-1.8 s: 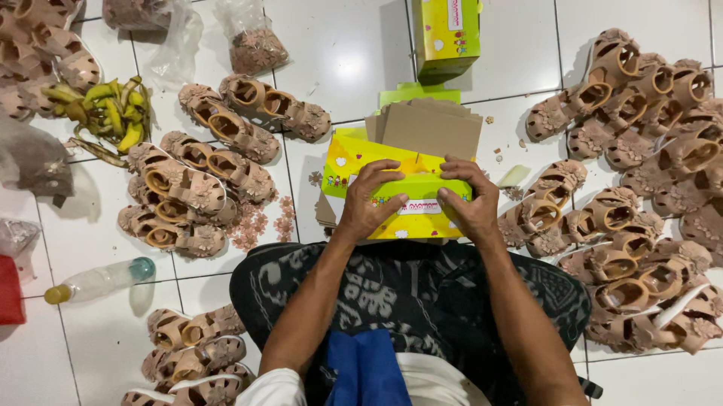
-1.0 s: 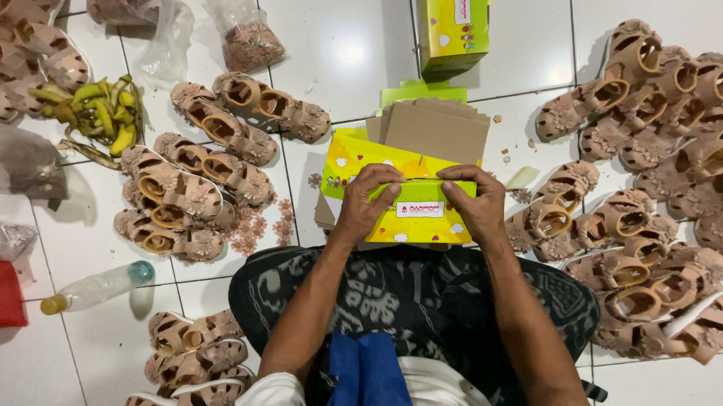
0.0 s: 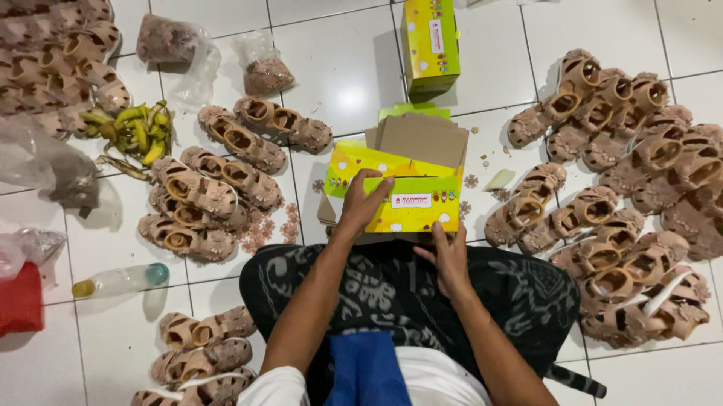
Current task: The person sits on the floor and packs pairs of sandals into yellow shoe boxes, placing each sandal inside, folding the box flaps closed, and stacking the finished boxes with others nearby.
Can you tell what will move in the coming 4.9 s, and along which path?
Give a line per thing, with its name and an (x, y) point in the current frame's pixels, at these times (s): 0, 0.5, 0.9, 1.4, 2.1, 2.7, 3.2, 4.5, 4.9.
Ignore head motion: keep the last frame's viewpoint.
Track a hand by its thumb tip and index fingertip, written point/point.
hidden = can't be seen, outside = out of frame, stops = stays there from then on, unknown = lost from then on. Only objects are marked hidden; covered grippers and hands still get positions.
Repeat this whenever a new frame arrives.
yellow-green shoe box: (411, 204) (422, 254) (415, 223) (406, 212) (361, 30) (387, 37) (385, 77) stops
yellow-green shoe box: (378, 165) (378, 165) (378, 165) (378, 165) (378, 165) (378, 165) (391, 188) (402, 203) (386, 195)
left hand: (389, 183)/(380, 180) (398, 204)/(393, 189) (387, 195)/(358, 171) (381, 163)/(398, 174) (340, 44)/(341, 34) (374, 68)/(353, 63) (348, 214)/(322, 190) (429, 189)/(399, 142) (395, 175)/(370, 140)
right hand: (437, 227)/(444, 219) (450, 230)/(461, 201) (447, 210)/(436, 206) (449, 182)/(440, 191) (393, 240)/(400, 208) (394, 245)/(400, 213) (407, 250)/(420, 212) (419, 219)/(424, 214) (405, 208)/(406, 205)

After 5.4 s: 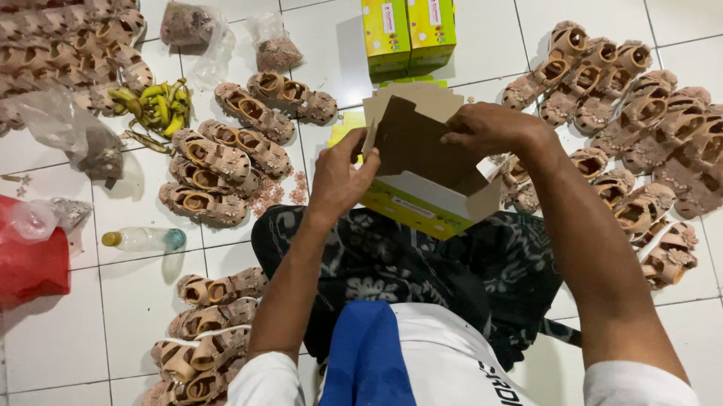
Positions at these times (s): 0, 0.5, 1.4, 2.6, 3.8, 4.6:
yellow-green shoe box: (424, 169) (393, 148) (394, 156) (405, 151) (404, 161) (404, 131)
left hand: (376, 150)/(373, 127) (360, 157)/(351, 140) (391, 170)/(361, 130) (395, 165)/(362, 131) (392, 169)/(362, 141) (399, 169)/(359, 120)
right hand: (450, 141)/(460, 147) (418, 148)/(383, 128) (420, 176)/(399, 159) (413, 164)/(450, 127) (418, 167)/(440, 145) (481, 158)/(461, 157)

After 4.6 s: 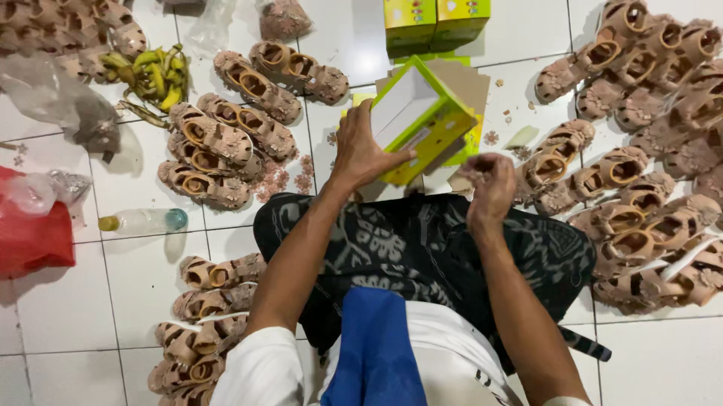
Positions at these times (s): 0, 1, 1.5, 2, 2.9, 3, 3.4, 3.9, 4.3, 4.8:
yellow-green shoe box: (421, 122) (440, 149) (438, 125) stops
pink flower sandal: (273, 59) (273, 59) (273, 59) (277, 62) (354, 150) (359, 171) (388, 187) (404, 200) (405, 191) (409, 191)
pink flower sandal: (322, 80) (322, 80) (322, 80) (330, 80) (325, 219) (325, 236) (332, 243) (346, 206) (334, 184) (348, 161)
left hand: (412, 158)/(372, 101) (430, 176)/(415, 136) (353, 102)/(324, 82) (335, 69)/(296, 51) (332, 212)/(343, 193) (330, 226)/(348, 200) (352, 269)/(332, 215) (338, 194)/(348, 185) (334, 178)/(342, 167) (366, 151)/(347, 144)
right hand: (504, 151)/(481, 147) (451, 170)/(453, 153) (465, 154)/(469, 130) (495, 207)/(505, 186) (398, 179)/(390, 158) (389, 180)/(380, 163) (403, 190)/(397, 181) (425, 197)/(424, 177) (426, 194)/(424, 172) (432, 194)/(430, 178)

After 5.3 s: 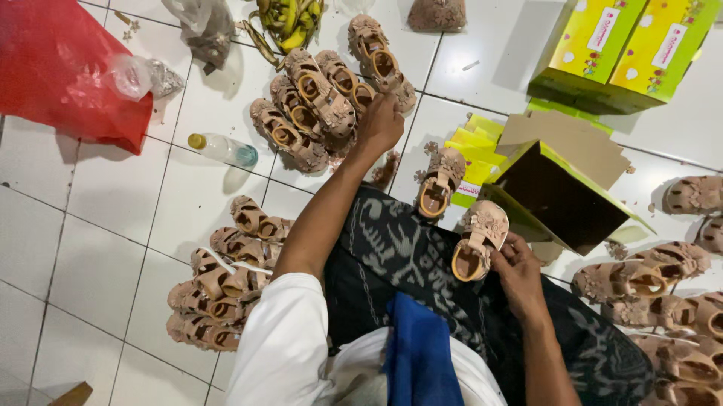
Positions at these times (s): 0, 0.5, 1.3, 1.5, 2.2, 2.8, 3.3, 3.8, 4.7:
pink flower sandal: (480, 240) (477, 242) (487, 241) (485, 240) (513, 264) (540, 270) (544, 270) (535, 281) (567, 196)
pink flower sandal: (331, 108) (331, 108) (342, 113) (353, 109) (467, 251) (495, 243) (492, 244) (487, 256) (484, 226)
left hand: (397, 112)/(396, 106) (416, 103)/(409, 80) (333, 108)/(332, 106) (346, 100)/(342, 109) (430, 217)/(459, 219) (448, 211)/(478, 212) (445, 213)/(476, 216) (444, 221)/(472, 224) (490, 228)/(498, 183)
right hand: (490, 250)/(493, 231) (490, 252)/(491, 234) (505, 249)/(506, 232) (502, 247)/(504, 228) (510, 263)/(518, 237) (541, 273)/(547, 252) (547, 274)/(549, 251) (531, 283)/(536, 261) (573, 206)/(594, 193)

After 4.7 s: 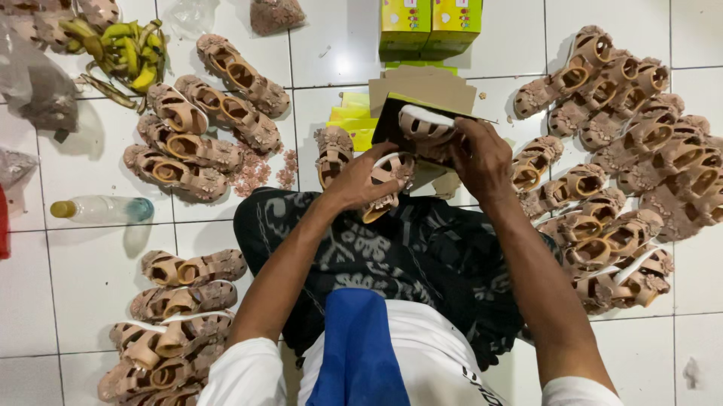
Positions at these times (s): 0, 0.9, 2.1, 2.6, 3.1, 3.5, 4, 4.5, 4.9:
pink flower sandal: (386, 183) (388, 182) (385, 186) (426, 171) (447, 138) (424, 139) (421, 131) (417, 140) (418, 138)
left hand: (400, 187)/(393, 147) (400, 189)/(395, 148) (380, 162)/(395, 160) (412, 197)/(412, 177) (413, 180)/(397, 146) (397, 184)/(399, 151) (393, 187)/(401, 151) (393, 190)/(401, 154) (399, 184)/(400, 147)
right hand: (452, 139)/(458, 121) (444, 139)/(437, 116) (428, 185)/(433, 158) (436, 196)/(450, 157) (449, 171)/(468, 121) (440, 127)/(435, 133) (424, 156)/(437, 118) (423, 161)/(441, 125) (442, 135)/(462, 123)

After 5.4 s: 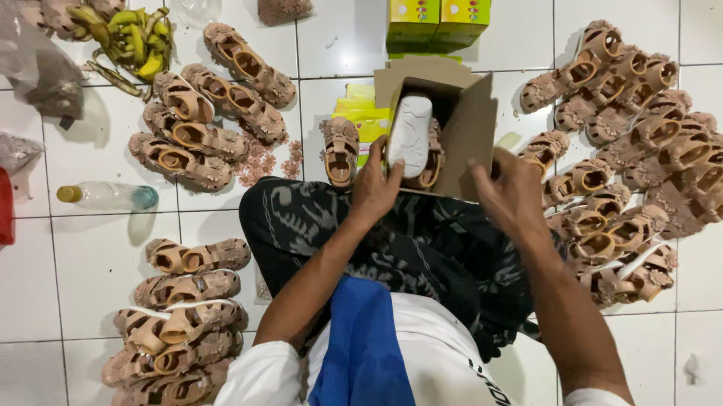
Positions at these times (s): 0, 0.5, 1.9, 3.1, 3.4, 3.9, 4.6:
yellow-green shoe box: (438, 138) (384, 281) (409, 180) (410, 189) (410, 179) (417, 177) (420, 179)
pink flower sandal: (430, 158) (372, 296) (406, 182) (411, 184) hidden hidden hidden
pink flower sandal: (410, 135) (378, 264) (405, 174) (405, 184) hidden hidden hidden
left hand: (401, 159)/(386, 137) (354, 247)/(368, 233) (365, 188)/(392, 147) (375, 171)/(381, 160) (380, 165)/(383, 154) (388, 163)/(391, 156) (405, 168)/(405, 165)
right hand: (475, 165)/(477, 160) (417, 250)/(410, 223) (453, 169)/(444, 146) (441, 234)/(439, 208) (436, 159)/(438, 153) (441, 163)/(445, 151) (444, 171)/(443, 165)

